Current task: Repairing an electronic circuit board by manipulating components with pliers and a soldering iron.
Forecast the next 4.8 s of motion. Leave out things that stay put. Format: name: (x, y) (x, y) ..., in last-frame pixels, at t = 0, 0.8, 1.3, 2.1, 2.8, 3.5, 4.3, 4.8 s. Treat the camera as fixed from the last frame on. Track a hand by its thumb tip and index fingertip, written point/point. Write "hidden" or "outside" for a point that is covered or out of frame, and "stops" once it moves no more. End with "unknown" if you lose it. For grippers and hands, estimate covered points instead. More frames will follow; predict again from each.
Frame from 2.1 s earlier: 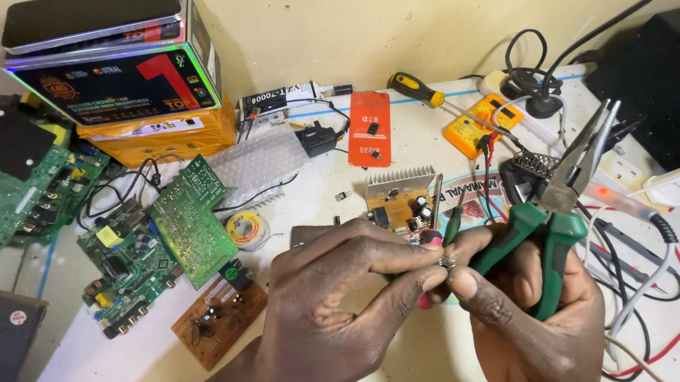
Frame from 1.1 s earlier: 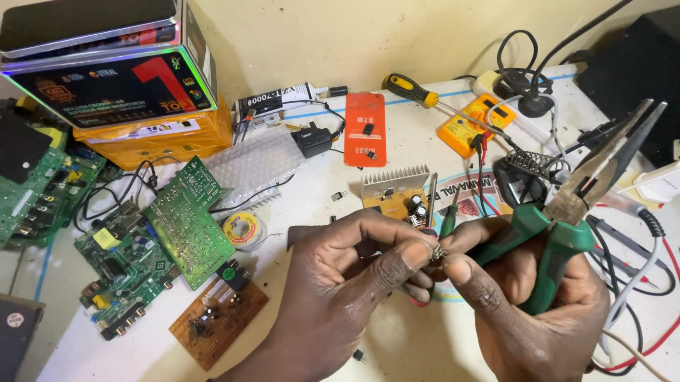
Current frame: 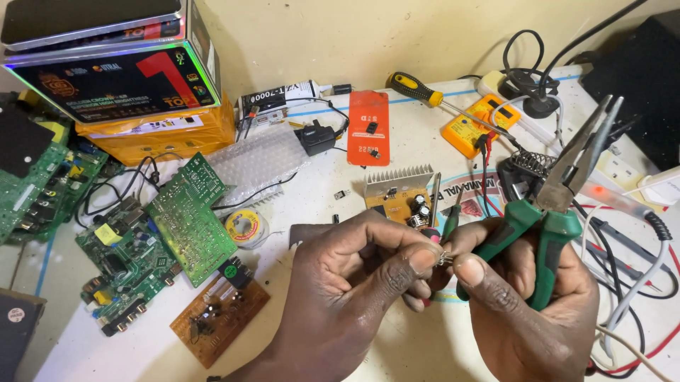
green-handled long-nose pliers: (551, 204) (526, 227) (470, 223) (563, 189) (341, 277) stops
small black multi-pin chip: (442, 258) (396, 204) (387, 191) (367, 181) (377, 191) (414, 228) (437, 242) (418, 230)
left hand: (427, 252)/(433, 251) (379, 214)/(384, 195) (369, 199)/(375, 189) (362, 191)/(365, 167) (373, 203)/(382, 181) (418, 245)/(409, 225) (426, 241)/(430, 229) (412, 236)/(420, 218)
right hand: (467, 270)/(518, 293) (511, 212)/(514, 231) (493, 228)/(488, 228) (532, 200)/(520, 204) (346, 293)/(355, 284) (410, 261)/(433, 231) (442, 257)/(463, 238) (421, 261)/(440, 233)

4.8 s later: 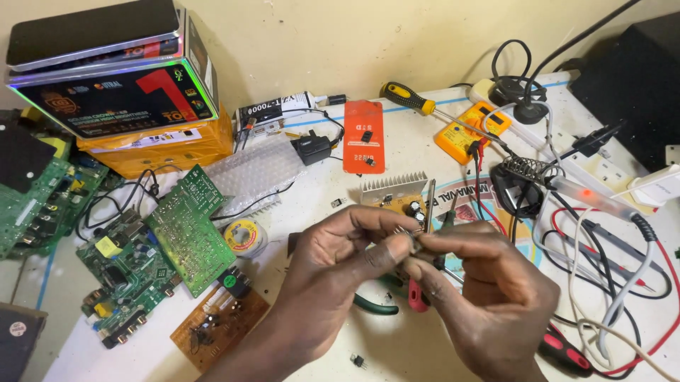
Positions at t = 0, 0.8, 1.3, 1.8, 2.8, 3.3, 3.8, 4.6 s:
small black multi-pin chip: (410, 239) (341, 180) (346, 188) (349, 189) (355, 192) stops
soldering iron with translucent handle: (585, 195) (640, 204) (473, 262) (483, 251) (480, 257) (486, 258) (487, 261) (659, 202)
left hand: (403, 245)/(412, 227) (338, 192)/(343, 173) (340, 196)/(345, 187) (342, 196)/(346, 190) (345, 199)/(351, 190) (347, 199)/(351, 188) (346, 199)/(352, 189) (353, 202)/(359, 193)
right hand: (415, 269)/(432, 241) (612, 197)/(613, 200) (452, 255)/(472, 234) (457, 237)/(485, 224) (454, 249)/(478, 228) (463, 250)/(487, 229) (463, 252)/(488, 229) outside/(650, 191)

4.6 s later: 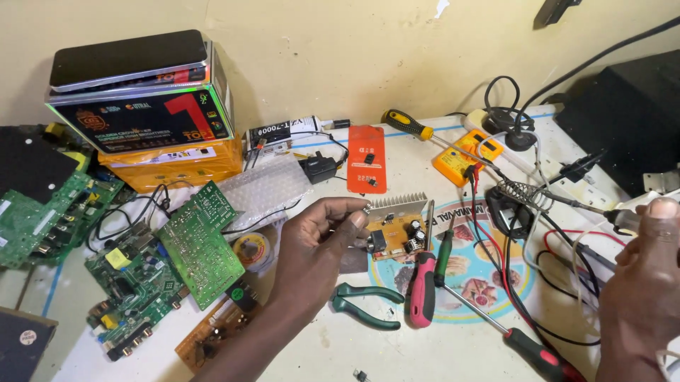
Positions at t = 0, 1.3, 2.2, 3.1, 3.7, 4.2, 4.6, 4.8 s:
small black multi-pin chip: (368, 208) (405, 240) (416, 247) (418, 256) (425, 257) (396, 227) (384, 220) (383, 218)
soldering iron with translucent handle: (635, 221) (565, 210) (565, 210) (565, 210) (565, 210) (570, 209) (583, 208) (591, 217)
left hand: (362, 216)/(367, 208) (396, 249)/(402, 233) (409, 251)/(411, 241) (409, 255)/(419, 247) (419, 266)/(424, 245) (389, 236)/(405, 218) (383, 230)/(387, 210) (381, 229)/(383, 208)
right hand: (671, 203)/(629, 212) (417, 249)/(416, 238) (429, 259)/(427, 246) (429, 270)/(430, 257) (439, 270)/(437, 256) (548, 195)/(550, 226) (622, 193)/(588, 197) (572, 192)/(574, 211)

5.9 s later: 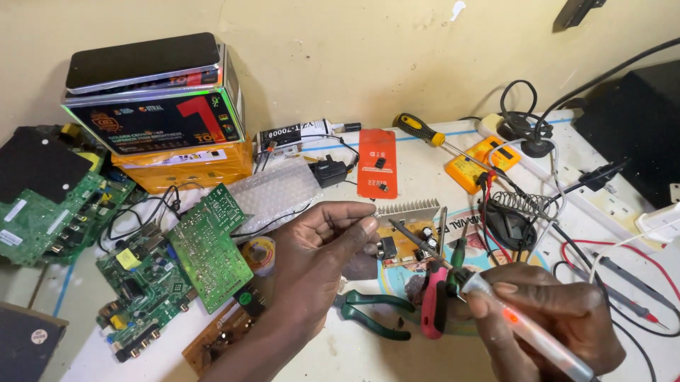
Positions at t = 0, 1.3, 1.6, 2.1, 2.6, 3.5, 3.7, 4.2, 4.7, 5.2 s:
small black multi-pin chip: (378, 214) (378, 214) (380, 217) (381, 221) (380, 218) (377, 217) (382, 218) (391, 221) (379, 220) (381, 223)
soldering iron with translucent handle: (499, 308) (503, 304) (493, 303) (520, 295) (503, 306) (517, 304) (517, 304) (505, 303) (514, 299) (513, 301)
left hand: (373, 225)/(369, 211) (373, 225)/(370, 211) (376, 225)/(374, 213) (381, 230)/(372, 211) (372, 225)/(383, 207) (373, 225)/(379, 206) (374, 223)/(380, 214) (383, 231)/(387, 216) (376, 227)/(373, 219) (380, 230)/(377, 222)
right hand: (477, 297)/(509, 298) (480, 287)/(510, 291) (470, 289)/(505, 294) (506, 277)/(537, 286) (476, 293)/(507, 280) (488, 280)/(517, 281) (487, 285)/(515, 282) (478, 293)/(506, 279) (493, 283)/(513, 278) (493, 283)/(512, 277)

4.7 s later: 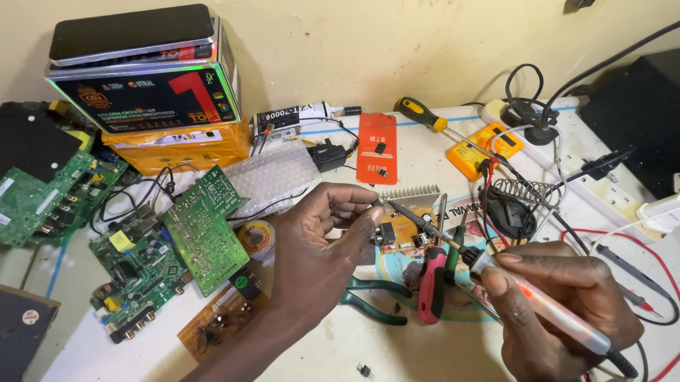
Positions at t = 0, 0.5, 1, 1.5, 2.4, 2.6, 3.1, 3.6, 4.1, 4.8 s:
small black multi-pin chip: (379, 203) (382, 206) (387, 208) (386, 208) (385, 207) (386, 208) (388, 209) (378, 204) (391, 214) (431, 249)
soldering iron with translucent handle: (515, 284) (513, 286) (518, 287) (529, 284) (538, 284) (533, 284) (557, 278) outside (589, 236) (589, 236)
left hand: (376, 210)/(373, 202) (380, 213)/(377, 205) (382, 215)/(380, 207) (382, 215)/(382, 206) (382, 216)/(381, 204) (382, 216)/(381, 204) (384, 217)/(382, 204) (377, 215)/(381, 196) (388, 222)/(389, 208) (431, 260)/(427, 241)
right hand: (495, 268)/(515, 263) (495, 268)/(514, 262) (500, 269)/(521, 261) (512, 262)/(528, 257) (525, 264)/(539, 258) (519, 265)/(535, 258) (540, 240)/(566, 242) outside/(675, 237) (518, 250)/(530, 260) (435, 266)/(446, 242)

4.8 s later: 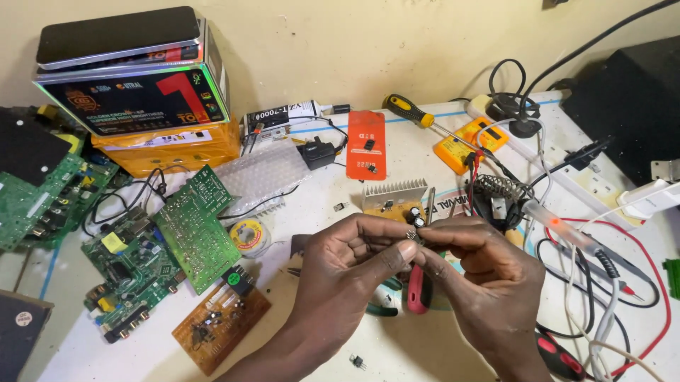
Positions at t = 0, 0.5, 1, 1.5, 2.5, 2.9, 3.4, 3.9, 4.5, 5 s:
small black multi-pin chip: (413, 238) (417, 238) (421, 237) (423, 241) (468, 222) (486, 207) (449, 222) (438, 224) (517, 211) (526, 226)
circuit board with silver heatsink: (396, 205) (396, 205) (396, 205) (396, 205) (396, 205) (396, 213) (388, 209) (394, 210) (434, 203) (436, 224)
left hand: (413, 247)/(410, 231) (412, 246)/(413, 237) (416, 248)/(413, 236) (419, 251)/(411, 242) (407, 239)/(402, 198) (383, 205)/(374, 186) (375, 198)/(377, 180) (375, 216)/(373, 173) (369, 223)/(417, 202) (441, 302)/(468, 285)
right hand: (418, 254)/(428, 231) (423, 254)/(433, 238) (427, 253)/(440, 239) (427, 254)/(440, 246) (467, 232)/(492, 221) (488, 218)/(506, 201) (455, 231)/(459, 219) (446, 236)/(450, 220) (520, 217)/(506, 205) (532, 224)/(519, 218)

